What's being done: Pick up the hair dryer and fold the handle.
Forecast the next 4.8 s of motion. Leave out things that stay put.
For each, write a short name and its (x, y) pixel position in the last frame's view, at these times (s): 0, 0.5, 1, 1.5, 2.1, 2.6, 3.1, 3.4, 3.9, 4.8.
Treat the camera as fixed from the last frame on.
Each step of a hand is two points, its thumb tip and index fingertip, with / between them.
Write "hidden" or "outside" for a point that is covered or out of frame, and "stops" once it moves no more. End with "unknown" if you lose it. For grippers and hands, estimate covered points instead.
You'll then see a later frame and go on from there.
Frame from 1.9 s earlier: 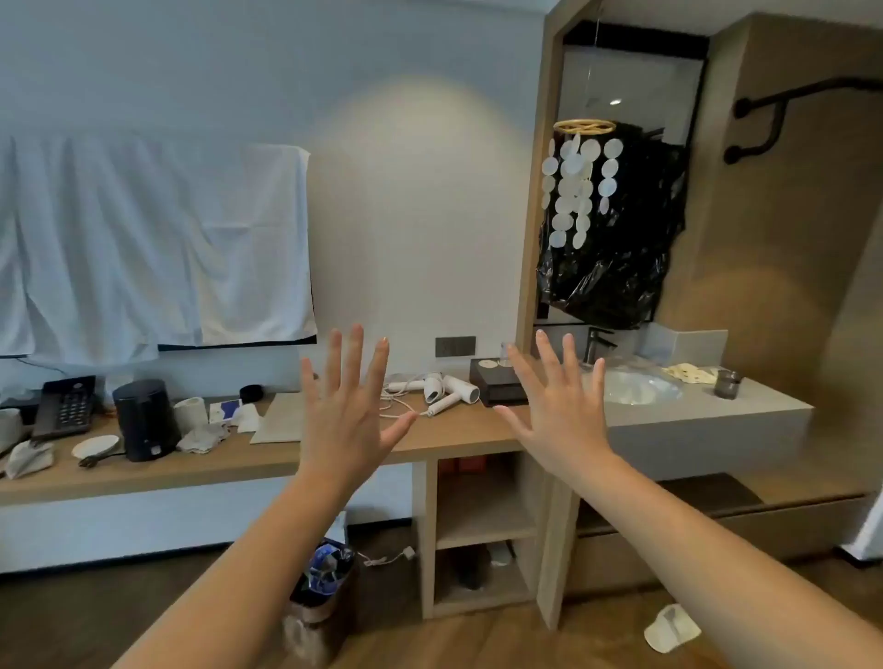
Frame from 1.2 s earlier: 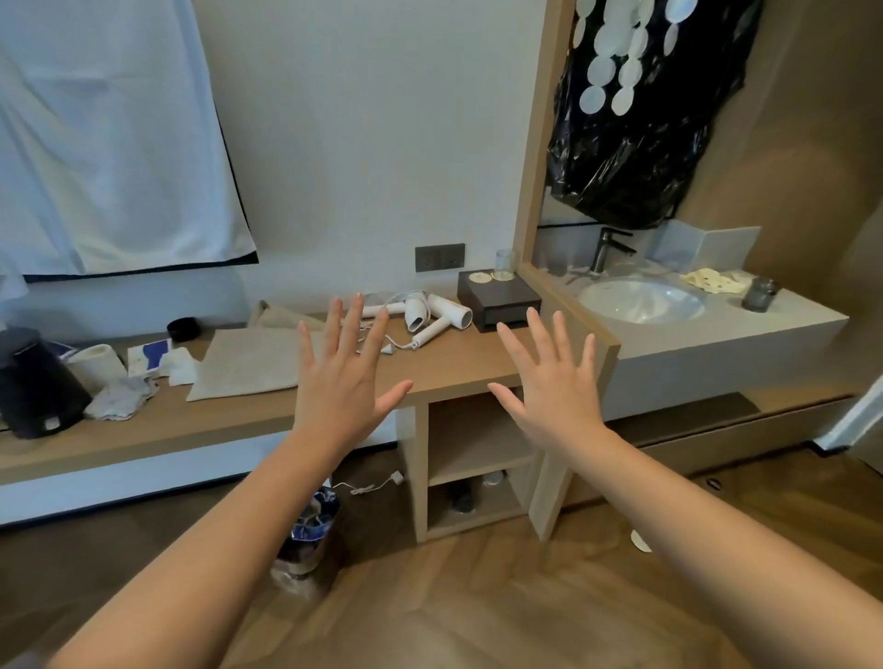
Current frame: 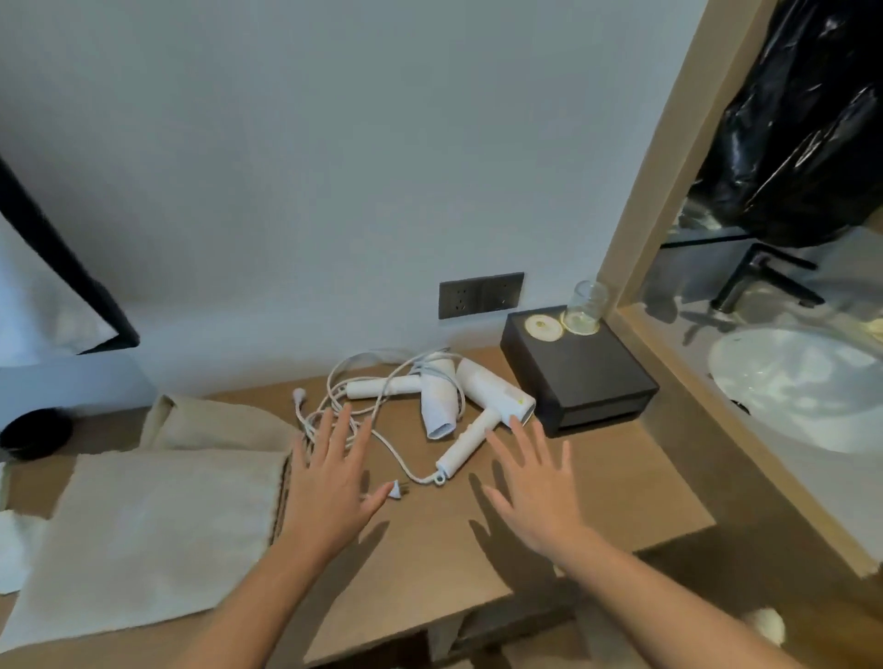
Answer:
white folding hair dryer with cord: (493, 400) (493, 393) (494, 398) (505, 366) (542, 337) (587, 257) (544, 252) (428, 322) (419, 337) (412, 318)
left hand: (392, 480)/(363, 428) (454, 412)/(457, 371) (402, 444)/(426, 410) (429, 413)/(436, 404) (426, 437)/(429, 416) (484, 476)/(518, 491) (416, 382)/(407, 369) (461, 347)/(447, 253) (445, 316)/(428, 292) (422, 281)/(400, 280)
right hand: (482, 479)/(491, 425) (488, 421)/(507, 413) (472, 417)/(489, 427) (490, 391)/(498, 387) (531, 396)/(544, 371) (558, 336)/(574, 315) (556, 317)/(558, 289) (468, 374)/(458, 351) (473, 372)/(480, 373) (457, 312)/(458, 332)

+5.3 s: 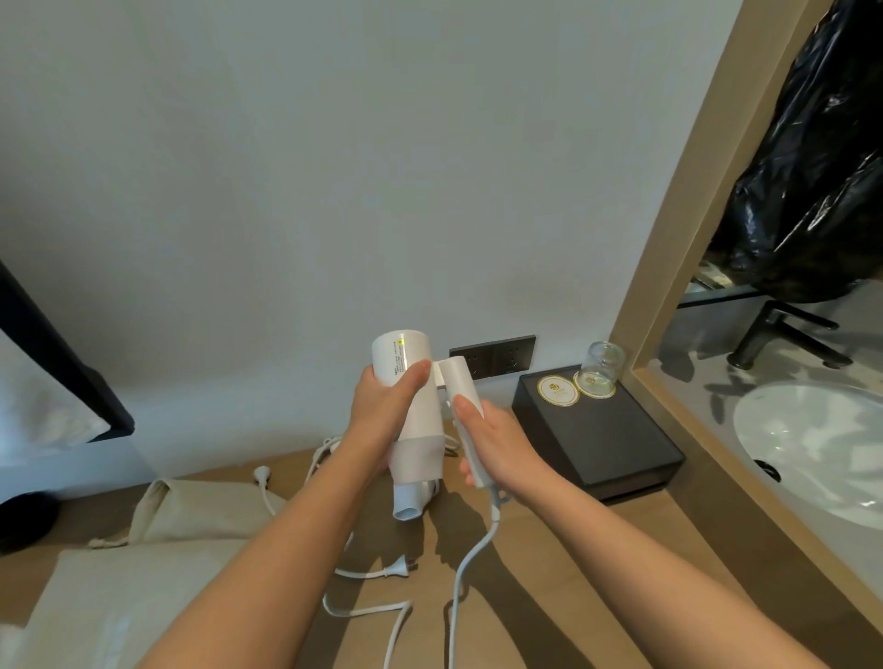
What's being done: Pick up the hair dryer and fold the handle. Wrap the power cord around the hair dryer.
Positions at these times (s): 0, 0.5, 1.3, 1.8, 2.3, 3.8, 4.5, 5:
white folding hair dryer with cord: (421, 404) (433, 415) (496, 347) (475, 413) (477, 473) (484, 407) (497, 458) (491, 495)
left hand: (428, 364)/(405, 367) (446, 372)/(421, 375) (419, 476)/(393, 500) (388, 471)/(363, 480) (388, 435)/(341, 443) (439, 451)/(397, 486) (393, 462)/(378, 456) (413, 441)/(369, 424)
right hand: (455, 394)/(448, 411) (465, 406)/(454, 420) (529, 346)/(514, 368) (514, 421)/(506, 398) (500, 452)/(484, 438) (526, 379)/(524, 384) (542, 417)/(513, 398) (510, 452)/(479, 427)

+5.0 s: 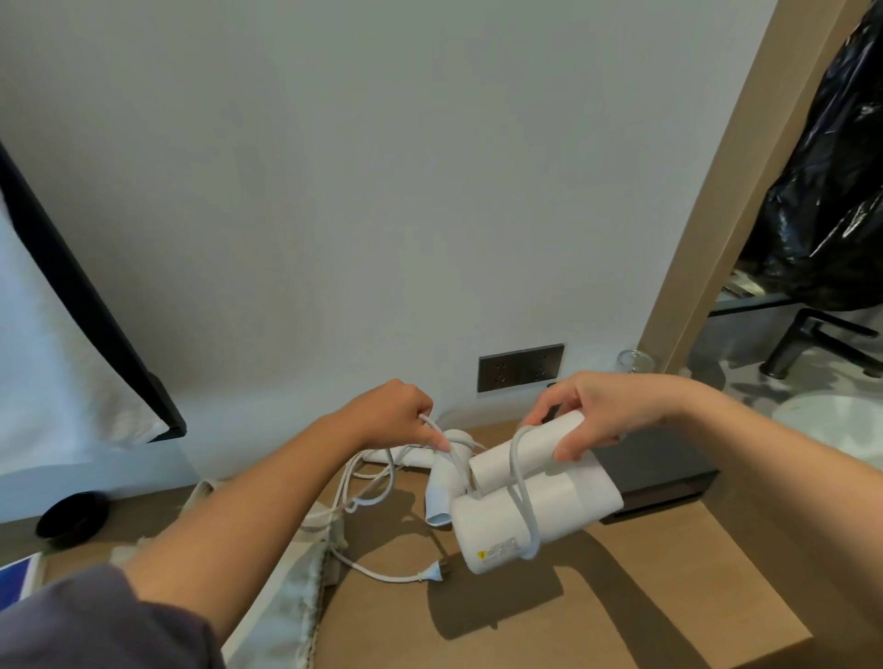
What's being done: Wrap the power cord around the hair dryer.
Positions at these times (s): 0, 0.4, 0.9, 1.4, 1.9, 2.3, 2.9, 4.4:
white folding hair dryer with cord: (534, 497) (510, 469) (508, 430) (505, 403) (516, 381) (514, 420) (514, 437) (468, 457)
left hand: (453, 445)/(411, 428) (469, 410)/(457, 425) (472, 408)/(467, 429) (468, 422)/(447, 448) (457, 415)/(424, 443) (447, 451)/(431, 477) (424, 432)/(379, 425) (472, 361)/(465, 376)
right hand: (552, 454)/(520, 431) (517, 448)/(509, 419) (508, 420)/(511, 391) (531, 385)/(536, 370) (565, 372)/(564, 347) (574, 402)/(543, 357) (570, 409)/(527, 367) (484, 433)/(468, 382)

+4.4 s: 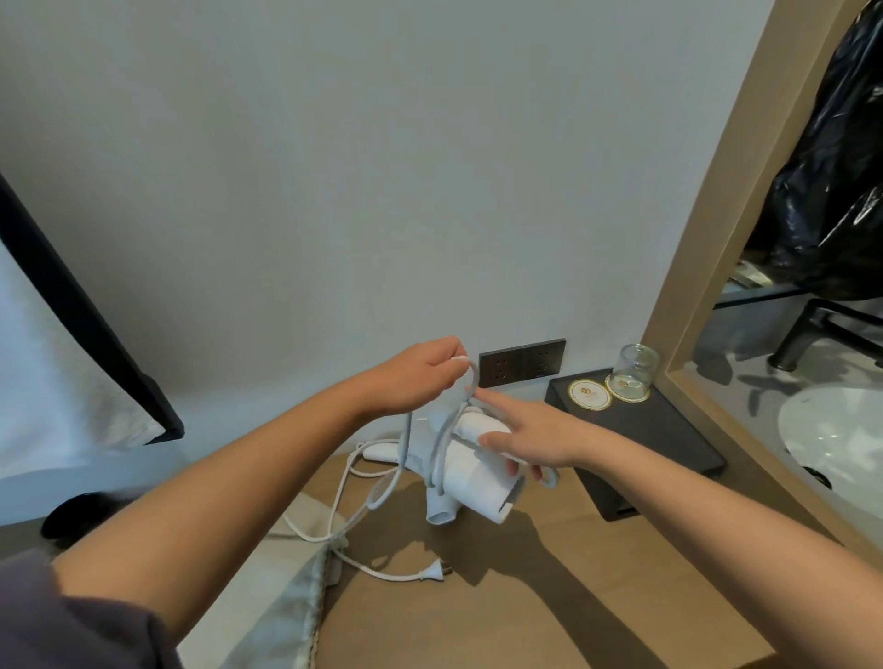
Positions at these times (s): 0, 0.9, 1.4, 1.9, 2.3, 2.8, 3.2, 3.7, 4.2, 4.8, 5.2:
white folding hair dryer with cord: (466, 457) (489, 395) (482, 405) (498, 405) (524, 393) (535, 376) (528, 375) (512, 391) (499, 401) (507, 411) (522, 397)
left hand: (468, 359)/(461, 375) (460, 407)/(453, 410) (465, 403)/(452, 390) (492, 403)/(476, 381) (472, 394)/(474, 379) (438, 371)/(467, 411) (452, 396)/(473, 418) (454, 409)/(468, 430) (440, 405)/(456, 412) (457, 417)/(473, 416) (461, 407)/(464, 428)
right hand: (481, 432)/(465, 380) (553, 401)/(537, 373) (517, 403)/(505, 384) (489, 464)/(516, 396) (539, 439)/(512, 436) (568, 393)/(484, 406) (562, 391)/(468, 409) (548, 404)/(474, 415) (529, 397)/(509, 406) (501, 431)/(508, 418) (524, 402)/(519, 408)

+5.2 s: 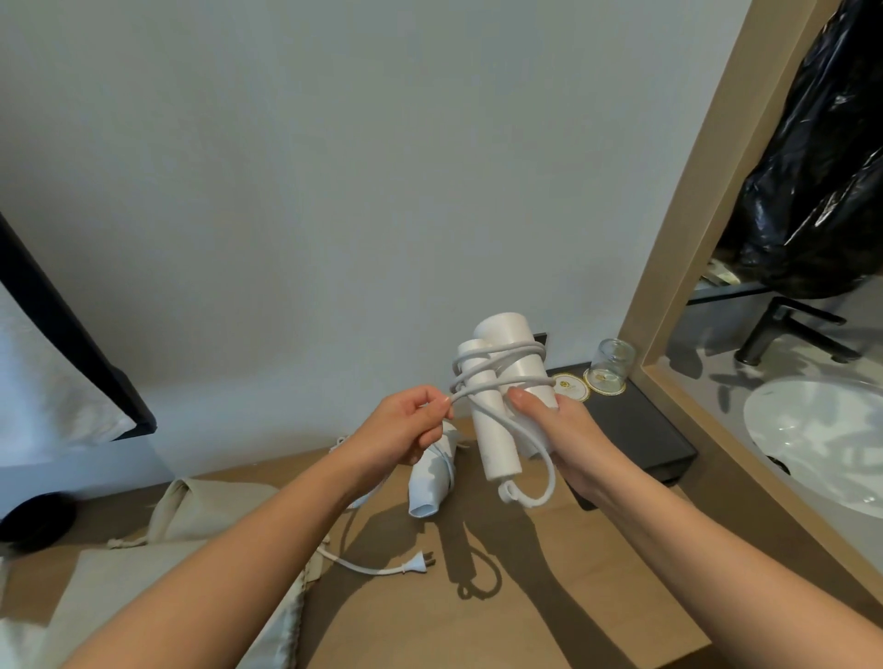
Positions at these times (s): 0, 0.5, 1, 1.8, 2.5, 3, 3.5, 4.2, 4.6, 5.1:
white folding hair dryer with cord: (506, 388) (485, 414) (475, 424) (487, 431) (483, 416) (464, 417) (474, 410) (502, 386) (494, 391) (498, 395)
left hand: (446, 398)/(449, 419) (451, 398)/(461, 413) (457, 397)/(446, 415) (447, 425)/(441, 419) (467, 407)/(463, 399) (463, 414)/(450, 430) (455, 417)/(436, 409) (469, 406)/(460, 392) (466, 397)/(455, 406) (475, 392)/(471, 411)
right hand: (509, 392)/(503, 400) (492, 408)/(469, 427) (477, 432)/(480, 447) (508, 449)/(495, 441) (500, 424)/(498, 422) (445, 482)/(489, 399) (472, 464)/(486, 387) (535, 430)/(471, 420) (536, 423)/(487, 418) (498, 411)/(499, 405)

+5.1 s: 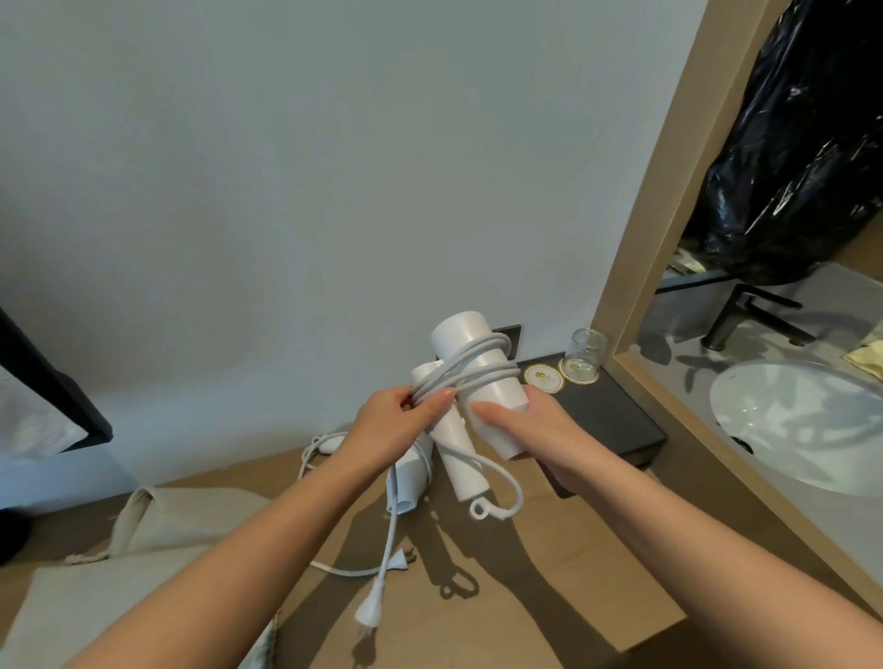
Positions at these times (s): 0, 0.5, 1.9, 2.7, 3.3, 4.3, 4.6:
white folding hair dryer with cord: (470, 389) (489, 374) (480, 401) (477, 400) (481, 403) (452, 425) (431, 430)
left hand: (448, 387)/(445, 406) (420, 373)/(444, 394) (448, 406)/(433, 381) (434, 421)/(429, 436) (457, 425)/(449, 433) (464, 440)/(407, 392) (448, 441)/(408, 405)
right hand: (472, 405)/(473, 399) (508, 370)/(478, 378) (493, 428)/(469, 416) (489, 419)/(470, 411) (492, 422)/(464, 408) (464, 439)/(452, 436) (431, 441)/(429, 446)

